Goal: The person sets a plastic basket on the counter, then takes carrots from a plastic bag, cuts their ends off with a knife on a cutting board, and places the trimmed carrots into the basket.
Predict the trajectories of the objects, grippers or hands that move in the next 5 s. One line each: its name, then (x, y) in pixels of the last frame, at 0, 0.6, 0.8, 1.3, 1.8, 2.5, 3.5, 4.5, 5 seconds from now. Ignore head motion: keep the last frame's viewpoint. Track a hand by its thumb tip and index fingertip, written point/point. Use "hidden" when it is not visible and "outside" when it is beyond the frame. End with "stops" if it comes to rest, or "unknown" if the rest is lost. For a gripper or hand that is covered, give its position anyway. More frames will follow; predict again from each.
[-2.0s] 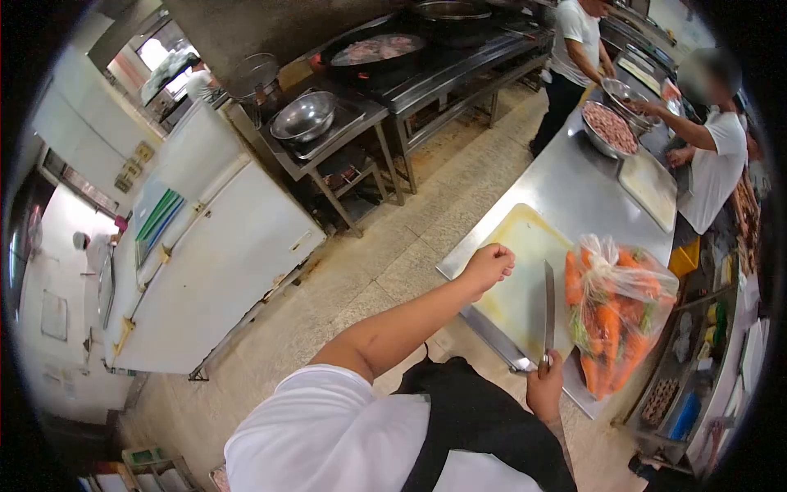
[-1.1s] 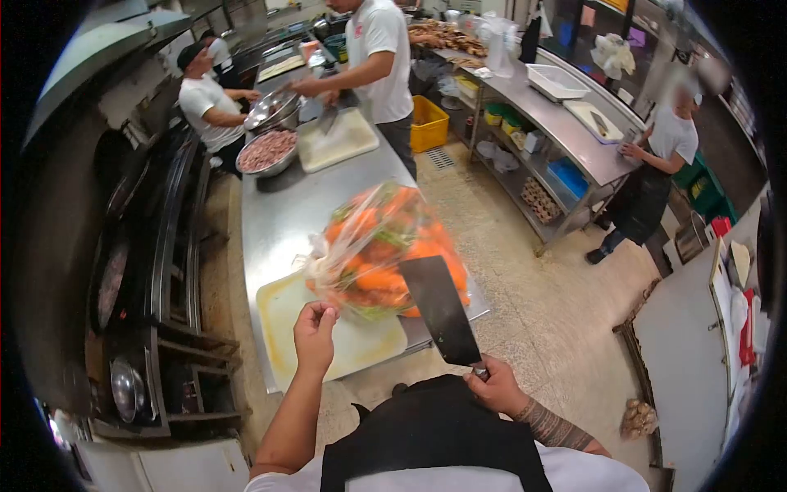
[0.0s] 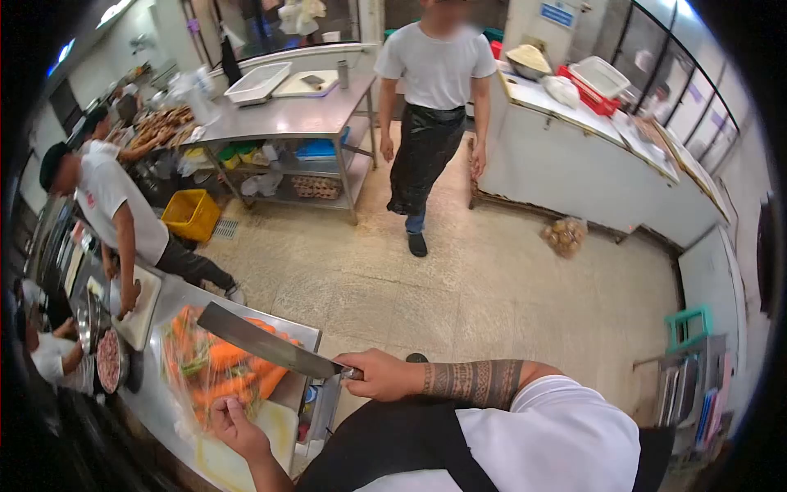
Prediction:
steel cleaver: (273, 346) (279, 368) (291, 347) (416, 223) (536, 173) (611, 169) (633, 138) (640, 141) (603, 121)
white perforated plastic basket: (600, 76) (600, 76) (600, 76) (600, 76) (600, 76) (600, 76) (606, 76) (618, 72) (591, 83)
left hand: (229, 400)/(234, 401) (227, 409)/(232, 413) (242, 388)/(246, 394) (364, 240)/(362, 253) (468, 138)/(465, 141) (602, 117)/(600, 115) (611, 100)/(607, 94) (618, 88)/(616, 86) (613, 142)/(610, 141)
right hand: (345, 385)/(330, 367) (338, 434)/(328, 409) (345, 416)/(347, 404) (444, 294)/(442, 284) (530, 209)/(528, 209) (598, 179)/(598, 181) (625, 142)/(626, 144) (639, 156)/(639, 155) (615, 149)/(615, 147)

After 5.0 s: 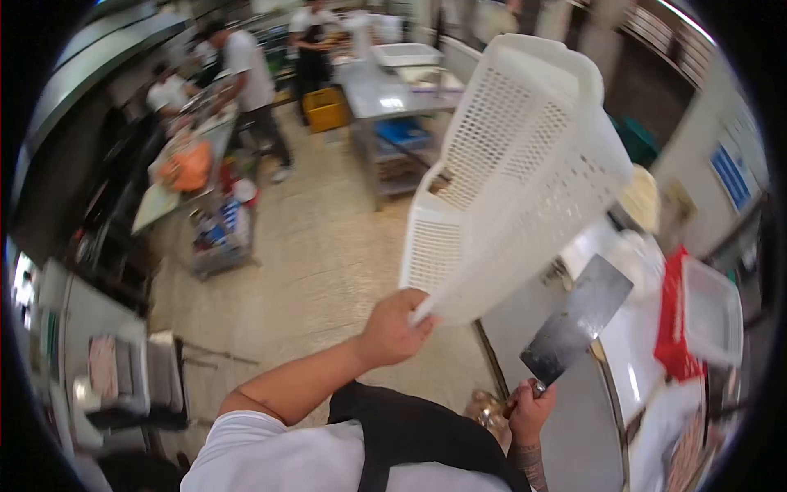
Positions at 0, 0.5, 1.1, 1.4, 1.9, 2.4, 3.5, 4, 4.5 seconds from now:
steel cleaver: (575, 323) (336, 234) (239, 197) (227, 184) (199, 181) (183, 182) (175, 177) (168, 180) (181, 172)
white perforated plastic basket: (516, 178) (218, 232) (172, 195) (164, 189) (132, 183) (118, 177) (164, 158) stops
left hand: (436, 319)/(428, 308) (231, 299)/(233, 289) (180, 253)/(182, 247) (173, 229)/(174, 228) (136, 221)/(137, 216) (116, 205)/(115, 201) (152, 172)/(155, 171) (158, 164)/(159, 158) (174, 157)/(177, 150)
right hand: (526, 380)/(533, 379) (322, 303)/(328, 287) (244, 235)/(245, 231) (235, 210)/(235, 206) (204, 203)/(204, 200) (183, 200)/(186, 198) (164, 193)/(166, 193) (156, 196)/(157, 196) (166, 194)/(168, 193)

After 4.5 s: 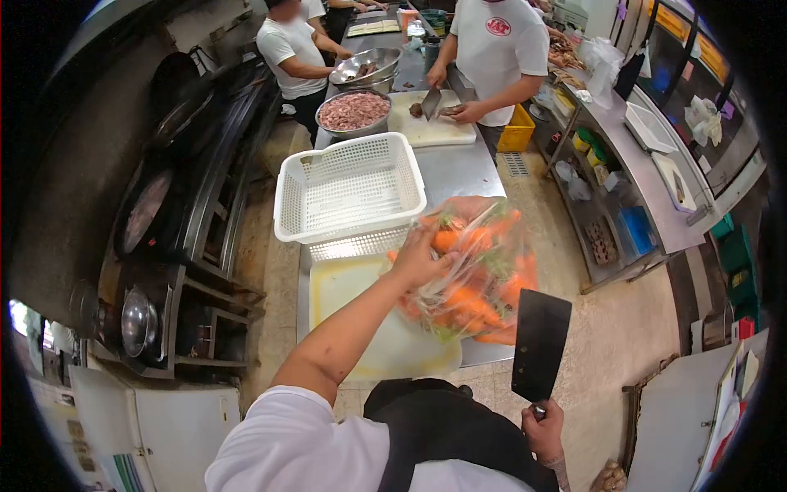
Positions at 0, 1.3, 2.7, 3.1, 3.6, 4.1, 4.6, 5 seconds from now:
steel cleaver: (540, 349) (523, 353) (447, 364) (440, 305) (513, 375) (551, 352) (561, 331) (560, 315)
clear plastic bag of carrots: (470, 271) (463, 275) (477, 287) (479, 291) (467, 282) stops
thick orange carrot: hidden hidden (438, 272) (438, 272) (438, 272) (449, 279) (445, 280) (383, 304)
left hand: (457, 259)/(440, 222) (399, 238)/(392, 214) (399, 288)/(400, 288) (353, 301)/(357, 301) (329, 300)/(319, 288) (441, 285)/(456, 267) (457, 293)/(454, 262) (374, 300)/(361, 277)
right hand: (524, 412)/(528, 410) (503, 416)/(507, 415) (465, 406)/(466, 404) (446, 368)/(443, 367) (488, 430)/(492, 421) (534, 413)/(536, 402) (558, 393)/(558, 377) (557, 384)/(558, 376)

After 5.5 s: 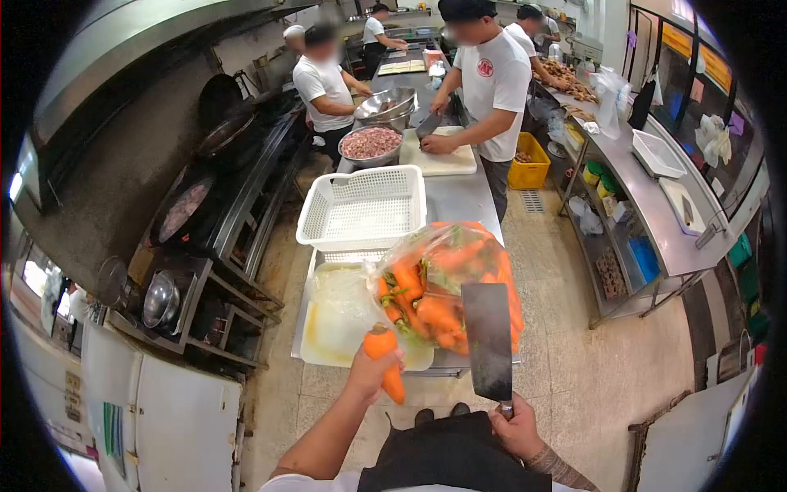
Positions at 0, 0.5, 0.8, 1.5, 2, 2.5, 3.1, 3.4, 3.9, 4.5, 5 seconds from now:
steel cleaver: (489, 344) (510, 351) (559, 363) (569, 378) (576, 369) (516, 399) (404, 428) (375, 412) (348, 361) (348, 329) (350, 327)
thick orange carrot: (385, 362) (453, 396) (528, 415) (561, 439) (534, 447) outside outside (361, 491) (342, 440) (320, 374) (318, 349)
left hand: (399, 351)/(392, 338) (480, 409)/(453, 390) (549, 419)/(521, 407) (583, 436)/(549, 429) (555, 442)/(518, 439) (485, 489)/outside outside (386, 489)/(358, 484) (366, 440)/(342, 439) (337, 379)/(321, 369) (337, 358)/(320, 342)
right hand: (490, 412)/(494, 407) (535, 412)/(536, 404) (584, 407)/(586, 407) (597, 419)/(597, 415) (607, 401)/(608, 392) (563, 425)/(554, 413) (460, 445)/(450, 441) (426, 426)/(421, 427) (397, 382)/(387, 378) (383, 355)/(380, 348) (377, 356)/(380, 346)

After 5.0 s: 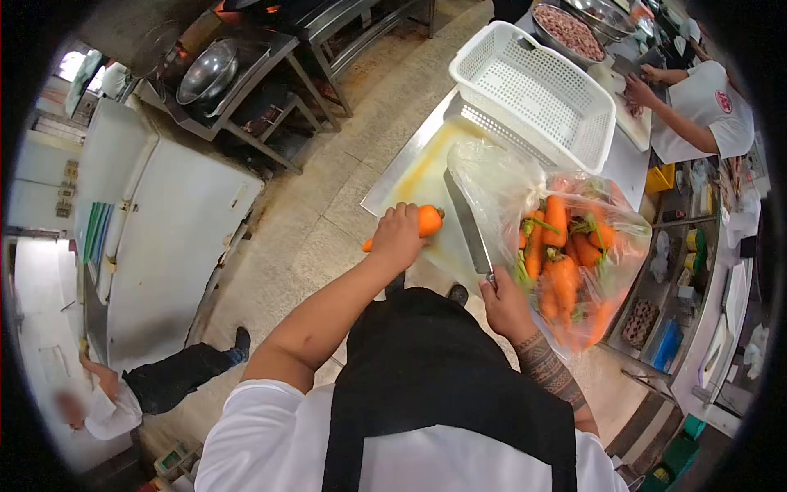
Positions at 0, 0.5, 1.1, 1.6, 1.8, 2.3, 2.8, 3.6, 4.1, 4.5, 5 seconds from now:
steel cleaver: (469, 225) (455, 232) (428, 200) (482, 226) (475, 219) (450, 207) (480, 228) (479, 240) (484, 252) (488, 262) (479, 244)
thick orange carrot: (412, 225) (411, 232) (409, 232) (408, 234) (402, 240) (399, 239) (515, 99) (580, 127) stops
tapered orange carrot: (562, 283) (562, 283) (562, 283) (562, 283) (562, 283) (562, 283) (562, 283) (562, 283) (563, 287) (582, 250) (427, 243)
left hand: (424, 244)/(414, 213) (424, 244)/(413, 217) (420, 250)/(414, 215) (404, 242)/(380, 218) (394, 255)/(378, 239) (389, 250)/(375, 234) (522, 89)/(498, 80) (591, 198)/(596, 191) (545, 277)/(578, 273) (569, 268)/(585, 218) (430, 264)/(413, 239)
right hand: (483, 283)/(489, 270) (486, 296)/(490, 280) (454, 259)/(462, 257) (497, 276)/(504, 274) (492, 275)/(499, 274) (473, 258)/(480, 257) (494, 276)/(500, 274) (481, 279)/(485, 272) (485, 286)/(490, 272) (499, 304)/(504, 297) (501, 297)/(507, 292)

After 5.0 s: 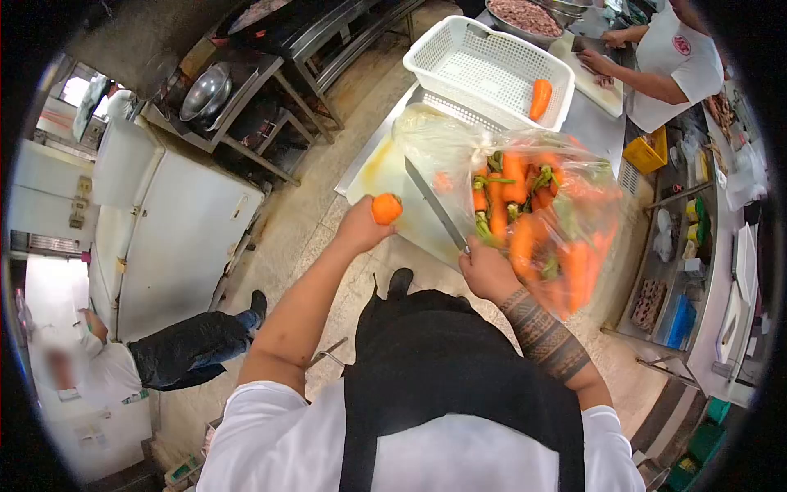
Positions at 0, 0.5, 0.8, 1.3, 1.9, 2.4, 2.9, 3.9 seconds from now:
steel cleaver: (435, 205) (397, 197) (388, 195) (422, 192) (425, 174) (442, 203) (449, 215) (455, 222)
tapered orange carrot: (386, 209) (389, 216) (389, 217) (383, 200) (386, 213) (364, 183) (501, 81) (530, 103)
orange carrot with green stem: (514, 176) (514, 176) (514, 176) (514, 176) (514, 176) (514, 176) (514, 176) (531, 176)
left hand: (392, 230)/(376, 209) (394, 237)/(376, 215) (395, 237)/(377, 215) (393, 211)/(373, 179) (384, 229)/(366, 210) (366, 199)/(349, 184) (508, 89)/(487, 79) (524, 194)/(540, 171)
right hand: (463, 255)/(471, 252) (433, 255)/(445, 251) (421, 250)/(433, 247) (443, 238)/(453, 237) (449, 229)/(459, 229) (461, 249)/(469, 246) (460, 258)/(468, 258) (460, 255)/(469, 251)

